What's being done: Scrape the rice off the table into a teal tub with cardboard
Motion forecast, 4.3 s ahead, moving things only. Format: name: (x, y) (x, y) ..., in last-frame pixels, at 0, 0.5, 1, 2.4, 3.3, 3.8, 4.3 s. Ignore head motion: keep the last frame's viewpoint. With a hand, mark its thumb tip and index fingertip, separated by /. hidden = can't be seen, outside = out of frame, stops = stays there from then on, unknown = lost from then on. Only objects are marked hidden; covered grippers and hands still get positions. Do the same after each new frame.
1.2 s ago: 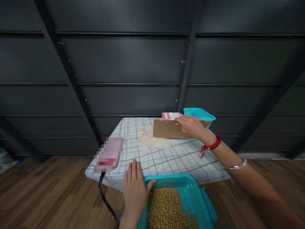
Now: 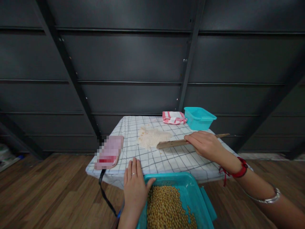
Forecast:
brown cardboard sheet: (190, 141) (192, 151) (188, 151) (151, 126) (148, 126) (155, 130) (165, 128)
right hand: (189, 140)/(184, 140) (195, 150)/(189, 150) (193, 151)/(187, 152) (151, 124)/(150, 126) (152, 120)/(148, 124) (161, 123)/(157, 127) (174, 122)/(169, 126)

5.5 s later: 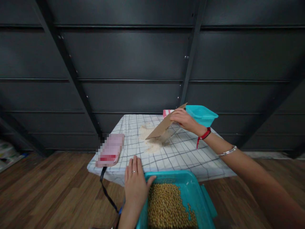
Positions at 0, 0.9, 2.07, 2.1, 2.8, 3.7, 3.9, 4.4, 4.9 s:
brown cardboard sheet: (165, 124) (178, 122) (193, 129) (194, 130) (205, 140) (203, 144) (203, 147) (200, 152) (198, 157)
right hand: (173, 120)/(168, 123) (185, 118)/(179, 119) (198, 129)/(191, 126) (198, 130)/(191, 127) (210, 141)/(197, 134) (212, 146)/(198, 141) (213, 148)/(199, 143) (209, 152)/(196, 149) (211, 157)/(198, 157)

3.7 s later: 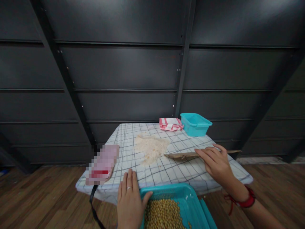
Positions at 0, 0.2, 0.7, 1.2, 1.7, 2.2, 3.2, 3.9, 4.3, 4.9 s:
brown cardboard sheet: (198, 155) (198, 158) (195, 163) (193, 170) (195, 157) (182, 147) (191, 153) (193, 160) (194, 161) (195, 164)
right hand: (207, 157)/(193, 152) (208, 158)/(194, 154) (204, 163)/(191, 161) (206, 169)/(193, 170) (203, 155)/(193, 153) (187, 146)/(178, 144) (197, 152)/(186, 151) (202, 159)/(190, 157) (203, 161)/(191, 160) (203, 163)/(193, 163)

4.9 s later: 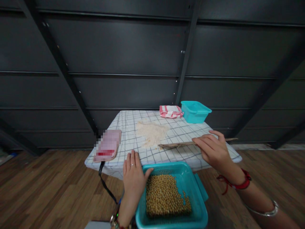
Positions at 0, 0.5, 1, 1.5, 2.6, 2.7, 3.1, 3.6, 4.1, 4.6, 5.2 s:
brown cardboard sheet: (194, 144) (195, 151) (188, 144) (193, 150) (195, 150) (192, 147) (193, 155) (192, 146) (169, 130) (179, 130) (174, 134)
right hand: (201, 143)/(192, 143) (204, 149)/(194, 151) (194, 143)/(183, 144) (200, 151)/(190, 153) (204, 147)/(193, 148) (201, 147)/(190, 149) (205, 155)/(195, 157) (202, 144)/(191, 145) (168, 129)/(162, 130) (178, 130)/(171, 132) (177, 132)/(167, 135)

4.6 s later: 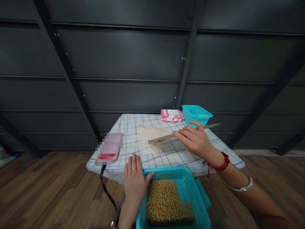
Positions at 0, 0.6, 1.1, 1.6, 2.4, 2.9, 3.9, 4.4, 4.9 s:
brown cardboard sheet: (181, 134) (176, 138) (171, 139) (179, 136) (188, 145) (189, 140) (187, 145) (195, 150) (192, 148)
right hand: (179, 134)/(172, 136) (178, 136)/(169, 138) (176, 136)/(168, 140) (185, 134)/(175, 136) (198, 143)/(187, 145) (198, 139)/(187, 139) (194, 143)/(184, 143) (207, 148)/(195, 150) (203, 146)/(193, 147)

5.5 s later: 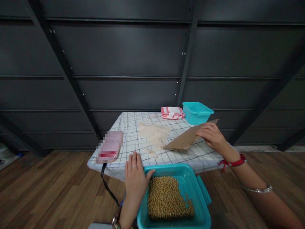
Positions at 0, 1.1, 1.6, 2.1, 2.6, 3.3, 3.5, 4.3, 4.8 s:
brown cardboard sheet: (191, 136) (194, 142) (197, 147) (196, 156) (190, 147) (194, 155) (192, 152) (189, 152) (187, 138)
right hand: (203, 134)/(194, 136) (205, 140)/(197, 142) (212, 144)/(202, 147) (213, 149)/(203, 153) (202, 144)/(192, 147) (212, 149)/(201, 153) (206, 148)/(196, 152) (202, 148)/(192, 152) (196, 137)/(187, 138)

